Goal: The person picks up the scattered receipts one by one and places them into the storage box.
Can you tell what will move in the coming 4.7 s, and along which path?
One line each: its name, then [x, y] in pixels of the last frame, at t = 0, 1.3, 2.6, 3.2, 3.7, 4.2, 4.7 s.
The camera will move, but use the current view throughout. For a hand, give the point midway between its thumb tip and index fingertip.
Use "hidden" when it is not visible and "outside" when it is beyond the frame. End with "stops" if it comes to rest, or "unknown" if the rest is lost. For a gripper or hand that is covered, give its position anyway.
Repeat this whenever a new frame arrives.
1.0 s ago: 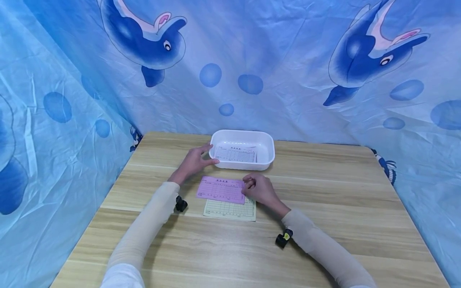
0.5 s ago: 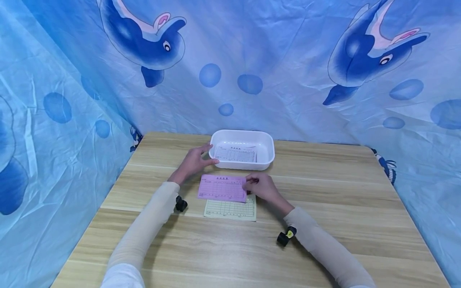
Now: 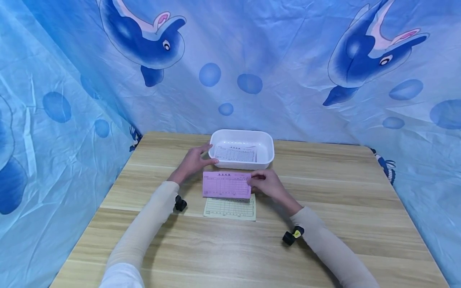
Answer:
pink receipt: [227, 185] [238, 159] [236, 145] [233, 149] [236, 153] stops
right hand: [244, 181] [256, 151] [253, 140] [248, 142] [250, 140] [256, 139] [255, 164]

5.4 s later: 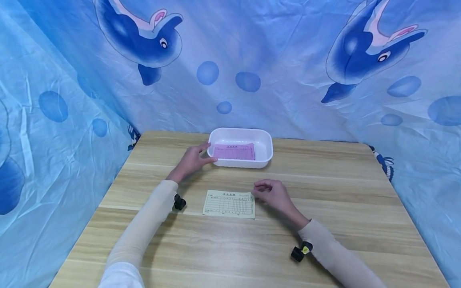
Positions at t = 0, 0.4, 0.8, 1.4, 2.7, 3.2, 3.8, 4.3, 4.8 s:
pale yellow receipt: [229, 204] [229, 204] [229, 204] [232, 205] [236, 186] [238, 165] [240, 148] [239, 141] [235, 142]
right hand: [249, 191] [249, 196] [248, 198] [250, 198] [254, 176] [258, 157] [259, 140] [257, 135] [251, 136]

